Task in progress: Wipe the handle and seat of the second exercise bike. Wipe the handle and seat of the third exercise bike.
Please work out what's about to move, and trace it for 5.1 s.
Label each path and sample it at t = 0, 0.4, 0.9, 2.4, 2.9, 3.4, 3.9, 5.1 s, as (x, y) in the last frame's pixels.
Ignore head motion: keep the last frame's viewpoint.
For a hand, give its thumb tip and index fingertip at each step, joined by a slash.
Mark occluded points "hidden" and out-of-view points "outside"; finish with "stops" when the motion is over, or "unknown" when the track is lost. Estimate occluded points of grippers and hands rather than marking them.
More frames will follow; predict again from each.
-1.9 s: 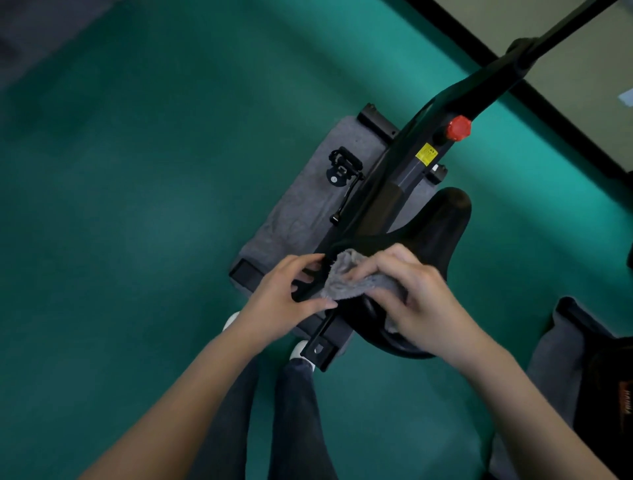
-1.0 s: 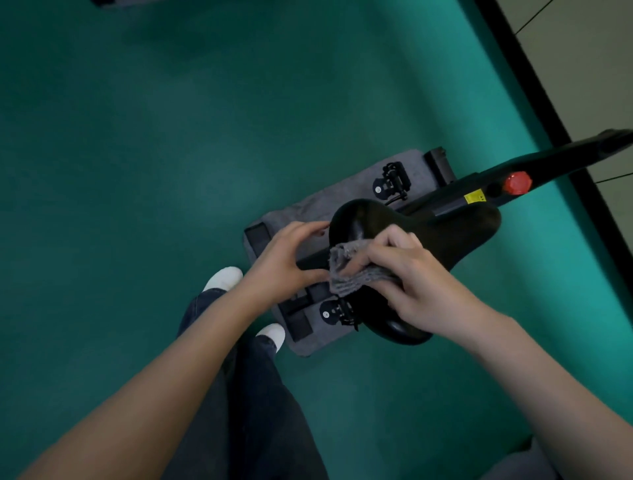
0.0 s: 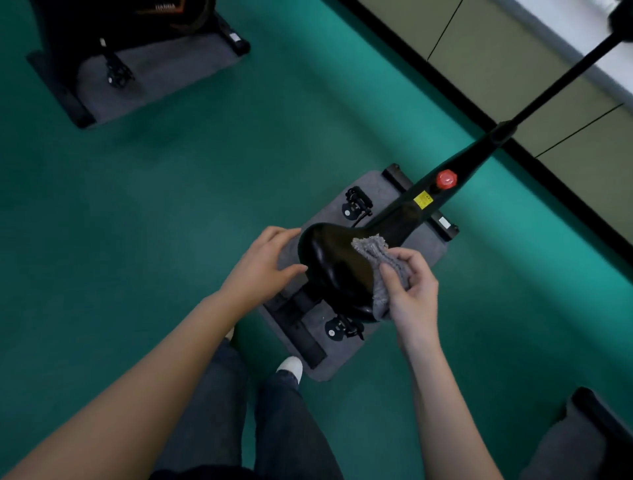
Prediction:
gray cleaning cloth: (381, 267) (308, 219) (27, 70) outside outside outside outside outside
left hand: (306, 263)/(299, 226) (215, 207)/(215, 170) outside outside outside outside outside outside
right hand: (382, 264)/(383, 254) (311, 213)/(310, 199) (40, 69)/(13, 39) outside outside outside outside outside

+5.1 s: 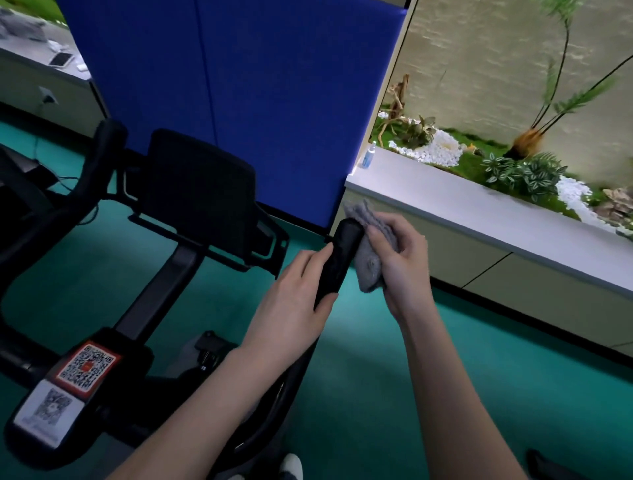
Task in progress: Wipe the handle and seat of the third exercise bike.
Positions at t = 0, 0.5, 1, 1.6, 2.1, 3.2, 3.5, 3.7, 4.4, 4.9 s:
gray cleaning cloth: (368, 249) (347, 259) (384, 271) (359, 264) (340, 331) (328, 233) (312, 274) (301, 300) (313, 348) (324, 351)
left hand: (337, 293)/(333, 242) (331, 304)/(325, 255) (329, 312)/(325, 265) (326, 311)/(325, 263) (327, 312)/(326, 263) (318, 311)/(311, 274) (310, 327)/(305, 290) (303, 341)/(299, 306) (305, 377)/(309, 328) (300, 386)/(304, 321)
right hand: (367, 230)/(364, 219) (348, 266)/(346, 250) (387, 258)/(393, 248) (359, 247)/(364, 232) (331, 305)/(332, 289) (319, 235)/(314, 222) (300, 271)/(300, 262) (295, 297)/(290, 290) (312, 344)/(308, 330) (327, 343)/(332, 330)

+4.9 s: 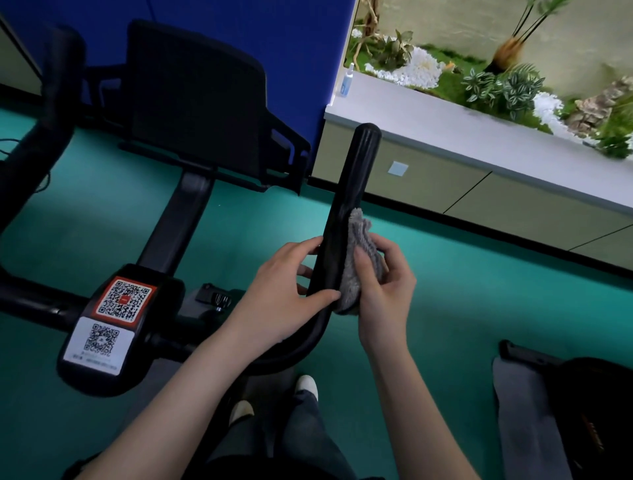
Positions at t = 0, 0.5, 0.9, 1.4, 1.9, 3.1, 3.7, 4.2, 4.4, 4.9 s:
gray cleaning cloth: (355, 259) (348, 271) (344, 328) (335, 235) (320, 206) (324, 312) (341, 316) (322, 341) (306, 380) (332, 302)
left hand: (338, 291)/(332, 233) (337, 291)/(332, 233) (336, 292)/(329, 239) (336, 300)/(320, 260) (331, 308)/(316, 271) (317, 338)/(310, 310) (307, 354)/(312, 306) (301, 355)/(305, 316) (299, 355)/(300, 319) (274, 374)/(261, 329)
right hand: (357, 251)/(361, 238) (345, 248)/(342, 236) (332, 297)/(328, 285) (333, 238)/(319, 224) (317, 205)/(310, 203) (330, 320)/(319, 302) (347, 305)/(351, 295) (324, 314)/(323, 299) (299, 347)/(296, 330) (326, 295)/(318, 279)

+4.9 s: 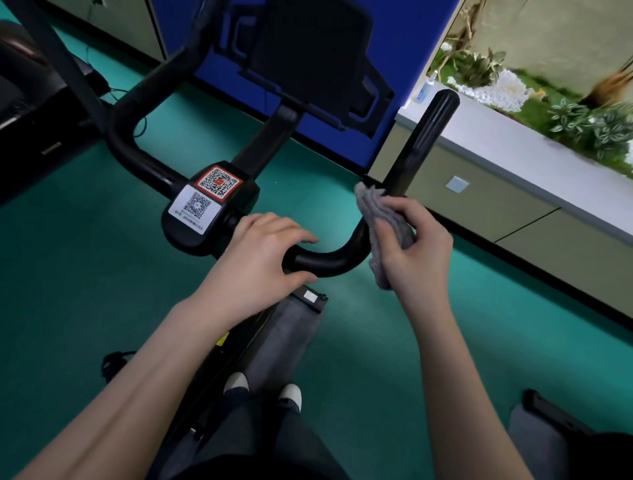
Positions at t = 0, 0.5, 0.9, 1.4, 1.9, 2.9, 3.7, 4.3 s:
gray cleaning cloth: (382, 228) (336, 250) (374, 273) (341, 304) (309, 299) (290, 261) (313, 249) (295, 244)
left hand: (317, 277)/(314, 240) (292, 275)/(300, 241) (288, 275)/(292, 244) (284, 274)/(293, 242) (286, 270)/(293, 242) (223, 252)/(226, 195) (220, 248)/(222, 195) (218, 246)/(221, 193)
right hand: (378, 221)/(375, 204) (335, 256)/(329, 234) (382, 266)/(389, 252) (358, 292)/(371, 285) (327, 284)/(332, 276) (292, 255)/(302, 246) (308, 223)/(303, 223) (292, 219)/(286, 215)

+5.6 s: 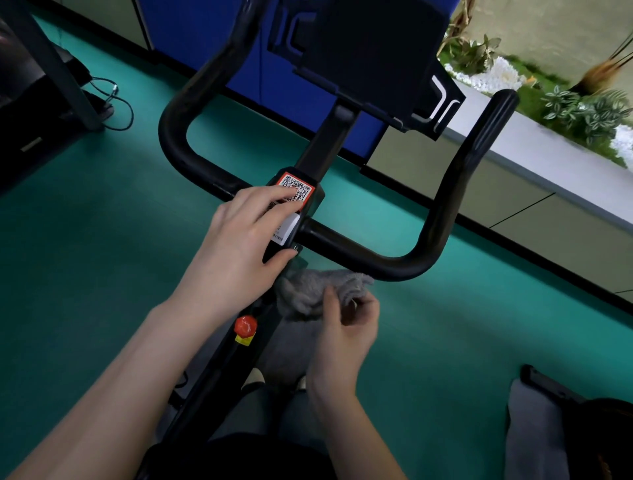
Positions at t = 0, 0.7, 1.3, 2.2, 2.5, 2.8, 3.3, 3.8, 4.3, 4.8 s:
gray cleaning cloth: (319, 292) (308, 265) (310, 295) (599, 375) outside outside outside (622, 153) (559, 85) (476, 28)
left hand: (291, 253)/(298, 202) (290, 252)/(296, 202) (291, 253)/(297, 203) (514, 341)/(519, 296) (630, 386)/(629, 341) (618, 349)/(604, 304) (572, 223)/(555, 192) (553, 149)/(535, 123) (531, 95)/(495, 83) (453, 33)/(418, 28)
right hand: (330, 289)/(341, 292) (315, 261)/(328, 246) (315, 284)/(317, 270) (600, 368)/(610, 354) outside outside outside (619, 150)/(624, 139) (557, 79)/(555, 70) (473, 25)/(471, 15)

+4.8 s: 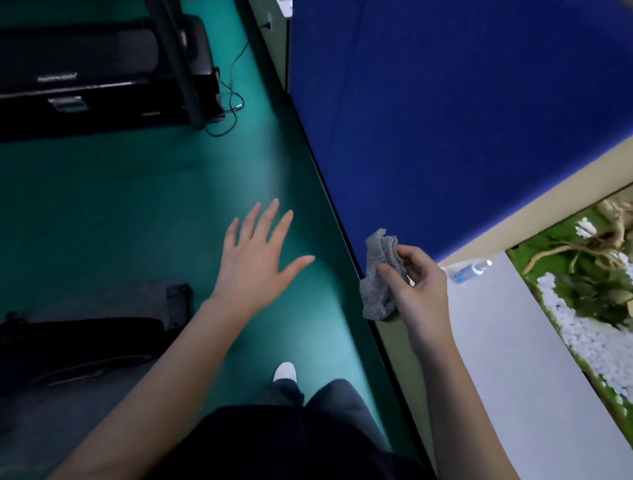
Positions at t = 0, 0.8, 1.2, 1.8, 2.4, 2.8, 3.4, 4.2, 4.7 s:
gray cleaning cloth: (381, 275) (290, 84) (203, 44) outside outside outside outside outside outside
left hand: (310, 254)/(285, 212) (233, 84)/(190, 74) (154, 56)/(110, 59) (24, 17)/outside outside outside outside outside outside
right hand: (380, 266)/(384, 250) (285, 76)/(282, 66) (196, 42)/(187, 22) outside outside outside outside outside outside

